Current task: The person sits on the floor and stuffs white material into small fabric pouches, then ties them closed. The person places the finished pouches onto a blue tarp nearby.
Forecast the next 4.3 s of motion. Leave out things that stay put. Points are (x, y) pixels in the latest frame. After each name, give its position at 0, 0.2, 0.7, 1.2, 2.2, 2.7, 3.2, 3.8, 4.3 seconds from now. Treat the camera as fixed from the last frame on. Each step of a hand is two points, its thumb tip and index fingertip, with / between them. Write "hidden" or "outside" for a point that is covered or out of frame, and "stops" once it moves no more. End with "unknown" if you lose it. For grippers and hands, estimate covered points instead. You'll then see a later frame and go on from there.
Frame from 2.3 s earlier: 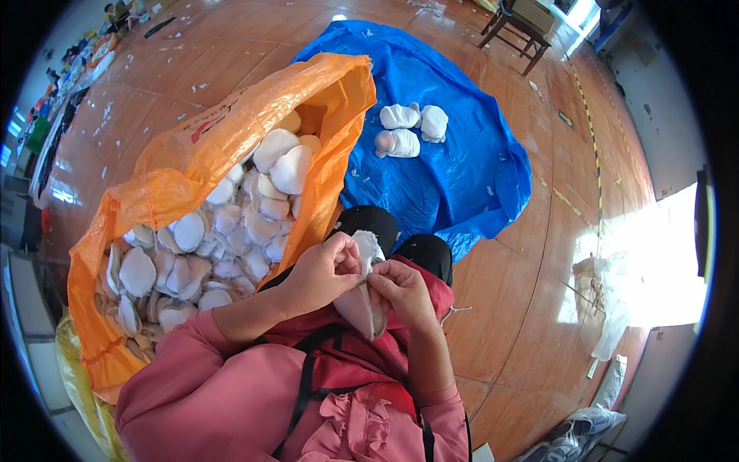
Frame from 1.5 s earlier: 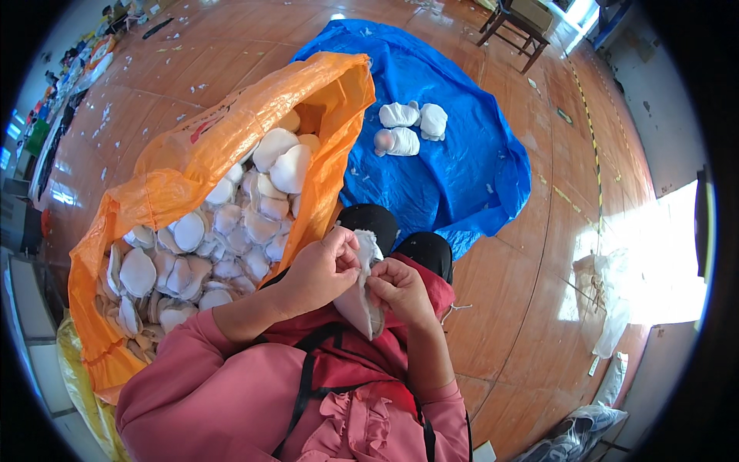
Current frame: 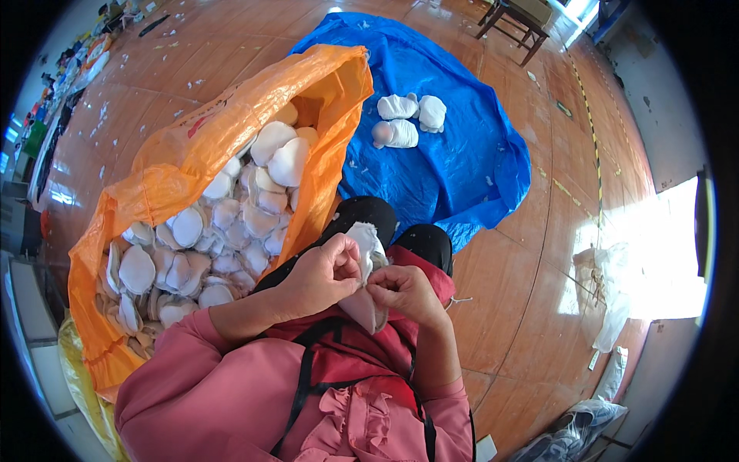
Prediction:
white fabric pouch: (366, 281) (366, 278) (381, 274) (374, 272) (361, 274) (367, 281) (365, 284) (366, 294) (365, 294)
left hand: (357, 282)/(354, 262) (346, 270)/(343, 252) (351, 255)/(349, 256) (372, 274)/(374, 275) (349, 262)/(352, 228) (344, 280)/(359, 235) (343, 284)/(360, 238) (356, 288)/(364, 289) (354, 285)/(356, 286)
right hand: (369, 289)/(367, 287) (378, 284)/(376, 286) (418, 277)/(415, 275) (378, 280)/(381, 269) (402, 276)/(398, 271) (397, 283)/(387, 282) (387, 293)/(378, 293) (370, 290)/(365, 294) (367, 286)/(364, 290)

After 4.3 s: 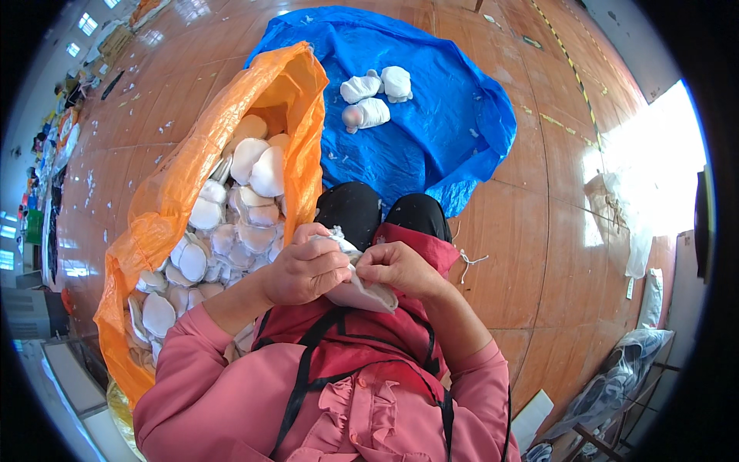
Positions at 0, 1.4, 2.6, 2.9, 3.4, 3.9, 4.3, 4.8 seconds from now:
white fabric pouch: (357, 283) (353, 276) (336, 261) (321, 251) (335, 255) (334, 251) (349, 277) (363, 305)
left hand: (342, 277)/(343, 277) (336, 286)/(342, 292) (311, 268)/(310, 261) (300, 268)/(300, 247) (343, 284)/(343, 230) (343, 259)/(334, 234) (353, 289)/(334, 264) (358, 312)/(371, 303)
right hand: (359, 274)/(357, 279) (360, 279)/(362, 274) (349, 258)/(358, 261) (327, 255)/(332, 255) (360, 243)/(364, 227) (364, 249)/(361, 242) (371, 277)/(367, 276) (370, 255)/(358, 259)

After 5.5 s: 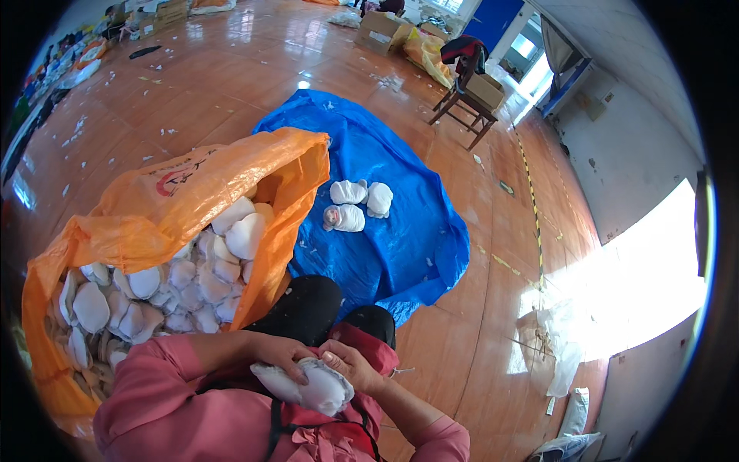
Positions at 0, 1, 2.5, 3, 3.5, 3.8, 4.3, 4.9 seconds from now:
white fabric pouch: (312, 387) (310, 386) (300, 388) (289, 385) (297, 383) (297, 378) (298, 373) (304, 365)
left hand: (303, 386)/(315, 382) (308, 368)/(326, 370) (294, 378)/(296, 374) (262, 393)/(295, 371) (273, 385)/(304, 366) (278, 387)/(310, 364) (288, 380)/(303, 370) (302, 367)/(307, 354)
right hand: (322, 355)/(318, 359) (337, 405)/(314, 373) (313, 404)/(303, 367) (308, 397)/(295, 370) (308, 384)/(299, 365) (307, 382)/(301, 361) (314, 392)/(301, 358) (303, 380)/(310, 348)

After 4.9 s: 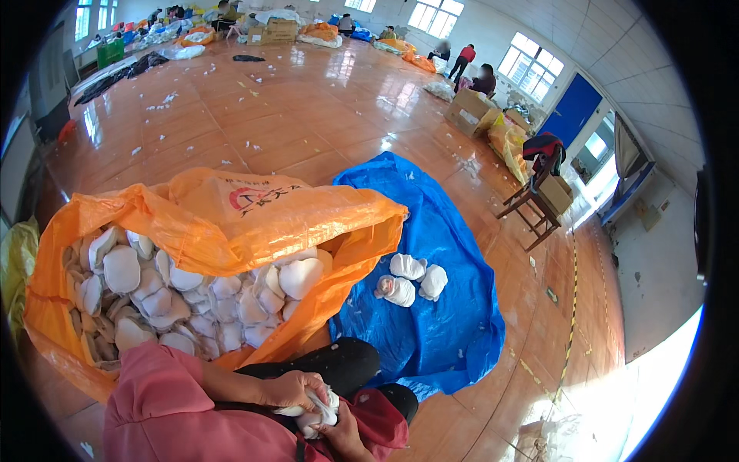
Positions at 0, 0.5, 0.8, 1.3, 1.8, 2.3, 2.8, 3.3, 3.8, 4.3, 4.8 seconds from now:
white fabric pouch: (316, 412) (320, 411) (323, 411) (320, 412) (321, 407) (324, 399) (330, 404) (331, 410) stops
left hand: (315, 414)/(325, 405) (321, 418)/(329, 412) (324, 418)/(331, 409) (323, 411)/(331, 393) (328, 396)/(333, 386) (334, 380)/(336, 374) (329, 398)/(343, 385) (325, 412)/(349, 402) (326, 409)/(356, 403) (327, 406)/(350, 394) (330, 408)/(350, 394)
right hand: (309, 425)/(327, 399) (315, 411)/(329, 399) (316, 410)/(328, 399) (315, 429)/(327, 399) (311, 416)/(332, 398) (322, 402)/(335, 391) (323, 409)/(339, 395) (325, 416)/(343, 399) stops

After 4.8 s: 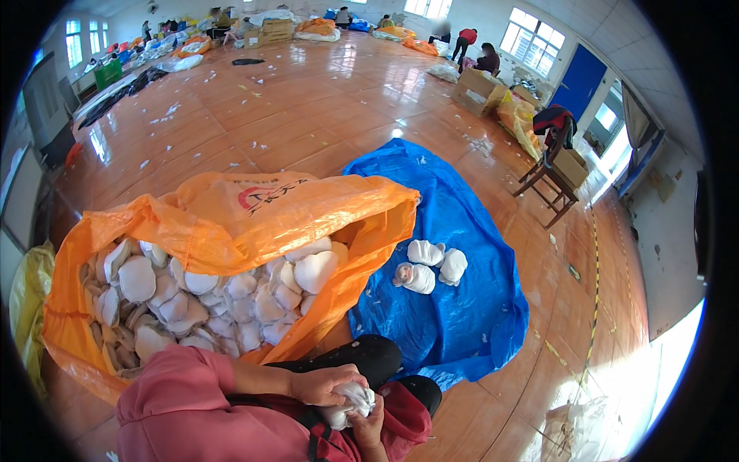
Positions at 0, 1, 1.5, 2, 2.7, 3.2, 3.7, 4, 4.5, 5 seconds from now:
white fabric pouch: (350, 404) (353, 407) (347, 408) (339, 401) (331, 410) (316, 405) (311, 406) (313, 414) (314, 414) (304, 414)
left hand: (346, 402)/(365, 387) (358, 396)/(356, 396) (348, 399)/(351, 385) (347, 390)/(342, 378) (335, 400)/(344, 388) (330, 375)/(331, 382) (318, 405)/(324, 388) (313, 411)/(319, 392) (306, 396)/(317, 391) (311, 412)/(318, 395)
right hand: (345, 410)/(364, 394) (358, 402)/(363, 380) (349, 409)/(356, 383) (341, 402)/(344, 385) (329, 411)/(339, 391) (319, 412)/(333, 398) (321, 410)/(333, 396) (321, 417)/(330, 402) (323, 416)/(332, 403) (325, 411)/(333, 402)

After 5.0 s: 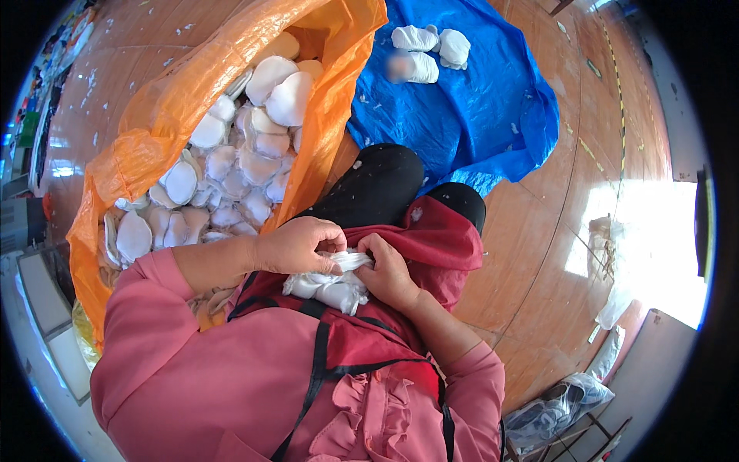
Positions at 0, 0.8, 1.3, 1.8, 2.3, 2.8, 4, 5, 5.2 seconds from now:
white fabric pouch: (333, 282) (342, 282) (336, 282) (340, 281) (343, 287) (350, 281) (353, 280) (365, 275) (365, 268)
left hand: (336, 279)/(338, 253) (326, 279)/(333, 267) (322, 287)/(330, 260) (325, 285)/(333, 268) (328, 285)/(339, 274) (337, 278)/(348, 272) (362, 263)/(366, 241) (378, 245)/(362, 242) (379, 227)/(356, 226)
right hand: (357, 266)/(361, 251) (369, 292)/(357, 264) (359, 287)/(353, 260) (364, 281)/(356, 256) (351, 271)/(353, 260) (357, 263)/(359, 265) (355, 245)/(360, 245) (382, 257)/(374, 238) (375, 247)/(374, 232)

